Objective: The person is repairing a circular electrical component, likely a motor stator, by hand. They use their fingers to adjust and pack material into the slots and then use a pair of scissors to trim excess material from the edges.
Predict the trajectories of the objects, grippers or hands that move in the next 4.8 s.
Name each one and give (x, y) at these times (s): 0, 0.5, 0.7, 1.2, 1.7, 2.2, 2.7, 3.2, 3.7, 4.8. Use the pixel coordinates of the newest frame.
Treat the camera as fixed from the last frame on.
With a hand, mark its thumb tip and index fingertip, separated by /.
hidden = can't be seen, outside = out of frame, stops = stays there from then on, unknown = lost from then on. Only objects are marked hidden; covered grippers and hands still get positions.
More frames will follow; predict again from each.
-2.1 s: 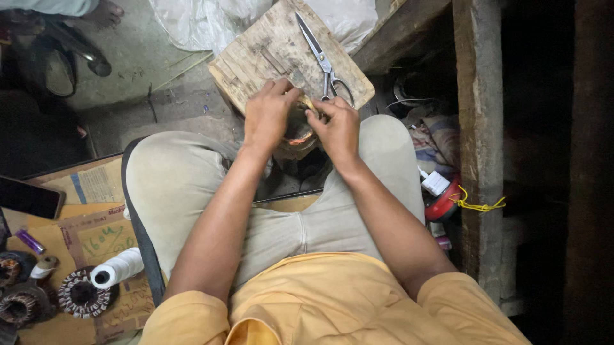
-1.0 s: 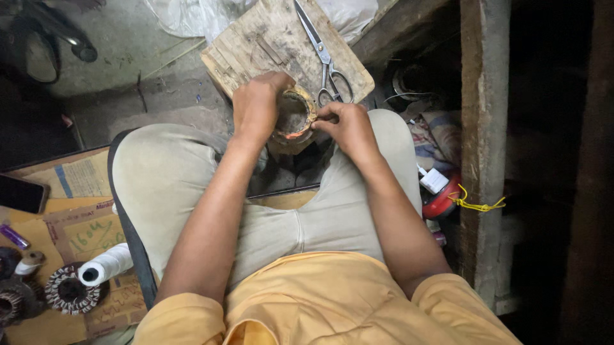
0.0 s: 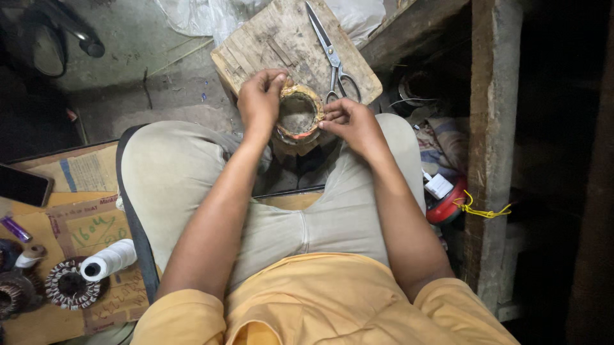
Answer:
round motor stator with copper windings: (298, 115) (295, 116) (296, 117) (298, 112) (297, 117) (296, 115) (300, 118) (301, 130) (306, 132) (299, 120)
left hand: (282, 77)/(282, 74) (244, 63)/(248, 60) (193, 71)/(190, 60) (277, 55)/(270, 31) (253, 60)/(264, 27) (287, 92)/(277, 87) (283, 87)/(276, 88) (270, 84)/(271, 87) (309, 112)/(307, 108) (280, 94)/(277, 87)
right hand: (322, 126)/(324, 112) (320, 126)/(324, 112) (321, 126)/(324, 112) (322, 125)/(326, 109) (320, 127)/(324, 112) (324, 122)/(322, 109) (330, 102)/(332, 95) (333, 109)/(332, 100) (320, 117)/(315, 106) (317, 101)/(318, 92)

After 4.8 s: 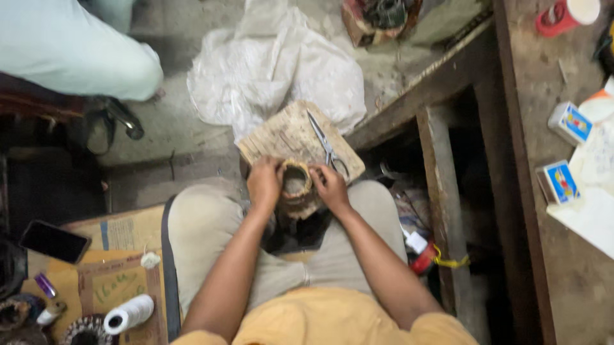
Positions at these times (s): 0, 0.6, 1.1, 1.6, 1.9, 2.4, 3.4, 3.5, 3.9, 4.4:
round motor stator with copper windings: (296, 185) (292, 192) (290, 193) (290, 186) (289, 184) (289, 184) (287, 177) stops
left hand: (284, 167)/(281, 162) (289, 175)/(284, 166) (282, 165)/(282, 163) (278, 152)/(272, 153) (264, 146)/(258, 147) (294, 150)/(290, 152) (274, 165)/(268, 163) (272, 163)/(268, 160) (270, 161)/(267, 158) (267, 146)/(263, 148)
right hand: (311, 171)/(311, 165) (316, 176)/(313, 173) (315, 188)/(310, 183) (320, 194)/(313, 189) (317, 198)/(311, 192) (296, 170)/(297, 151) (298, 158)/(296, 148) (293, 162)/(291, 152) (286, 154)/(287, 151) (299, 142)/(299, 143)

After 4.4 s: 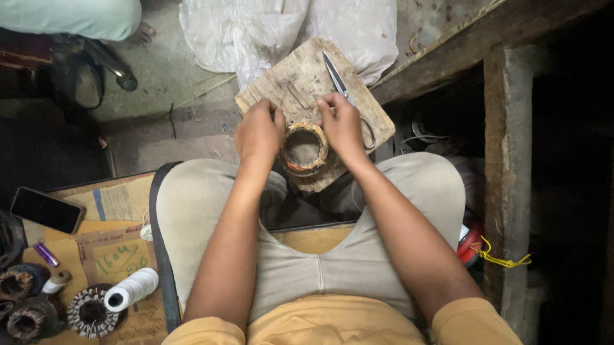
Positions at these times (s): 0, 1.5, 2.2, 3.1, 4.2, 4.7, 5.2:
round motor stator with copper windings: (304, 149) (307, 151) (303, 151) (304, 152) (289, 116) stops
left hand: (278, 110)/(272, 112) (300, 130)/(304, 122) (302, 136)/(303, 120) (304, 136)/(301, 119) (275, 118)/(277, 88) stops
right hand: (319, 104)/(318, 105) (324, 132)/(323, 128) (375, 86)/(396, 56) (330, 129)/(332, 122) (307, 129)/(312, 118) (306, 131)/(313, 124) (303, 127)/(314, 117)

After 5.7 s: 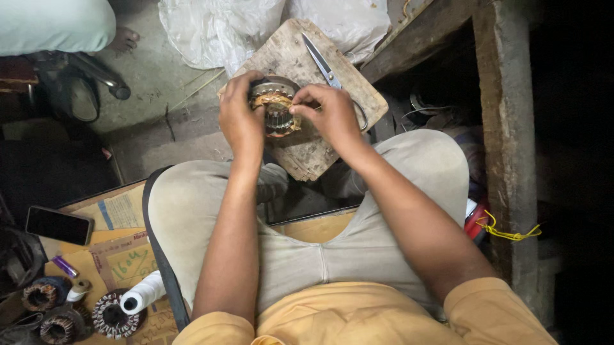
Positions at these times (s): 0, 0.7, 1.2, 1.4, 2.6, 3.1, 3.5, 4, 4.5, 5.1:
round motor stator with copper windings: (276, 106) (278, 107) (278, 106) (278, 107) (271, 102) (280, 118) (281, 118) stops
left hand: (260, 108)/(257, 75) (261, 108)/(262, 73) (263, 107)/(262, 73) (261, 107)/(261, 72) (256, 99)/(236, 88) (268, 108)/(253, 97) (269, 109)/(260, 96) (263, 109)/(259, 91) (259, 108)/(259, 90) (259, 105)/(266, 91)
right hand: (291, 111)/(296, 102) (290, 118)/(300, 105) (289, 112)/(299, 101) (290, 112)/(299, 102) (319, 113)/(321, 94) (298, 120)/(311, 101) (295, 113)/(310, 106) (295, 108)/(307, 110) (292, 107)/(305, 109) (292, 108)/(310, 115)

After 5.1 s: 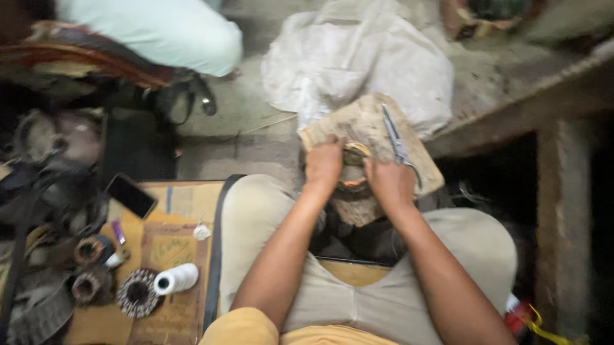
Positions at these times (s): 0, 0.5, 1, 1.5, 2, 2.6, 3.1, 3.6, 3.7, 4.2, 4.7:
round motor stator with copper windings: (353, 169) (354, 169) (355, 175) (365, 172) (363, 168) (362, 172) (362, 185) (359, 183) (359, 185) (356, 185) (356, 176)
left hand: (335, 151)/(343, 142) (337, 154)/(344, 144) (362, 176)/(373, 161) (377, 182)/(380, 173) (375, 180)/(379, 173) (380, 180)/(375, 170) (391, 153)/(382, 151) (390, 148)/(405, 114) (381, 162)/(392, 125) (361, 212)/(365, 150) (350, 201)/(371, 152)
right hand: (364, 162)/(377, 173) (364, 163)/(377, 173) (391, 181)/(400, 176) (389, 189)/(400, 179) (385, 188)/(397, 180) (385, 186)/(393, 178) (384, 186)/(396, 181) (376, 191)/(384, 190) (378, 190)/(383, 193) (371, 197)/(381, 195) (390, 188)/(401, 180)

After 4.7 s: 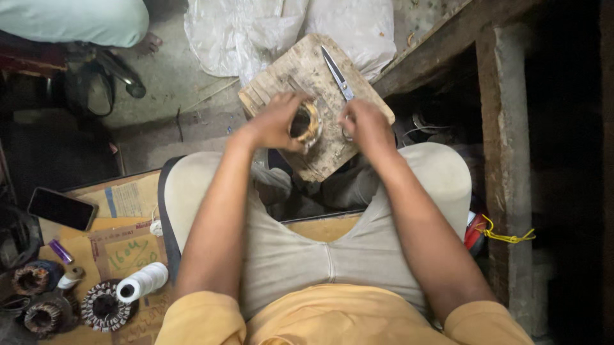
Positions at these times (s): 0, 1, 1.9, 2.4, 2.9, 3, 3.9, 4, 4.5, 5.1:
large steel scissors: (346, 92) (346, 131) (329, 162) (335, 153) (339, 149) (336, 149) (343, 147) (346, 151) (338, 153) (350, 122)
left hand: (300, 152)/(310, 95) (301, 142)/(299, 88) (290, 116)/(280, 102) (289, 129)/(289, 106) (287, 128)/(287, 105) (287, 127)/(286, 104) (288, 124)/(292, 102) (285, 123)/(293, 100) (274, 125)/(294, 100) (279, 116)/(311, 104)
right hand: (336, 129)/(346, 119) (346, 165)/(345, 171) (307, 203)/(338, 187) (314, 188)/(343, 179) (327, 185)/(351, 178) (329, 184)/(348, 182) (337, 184)/(356, 180) (342, 186)/(359, 185) (334, 183)/(342, 187) (386, 136)/(347, 158)

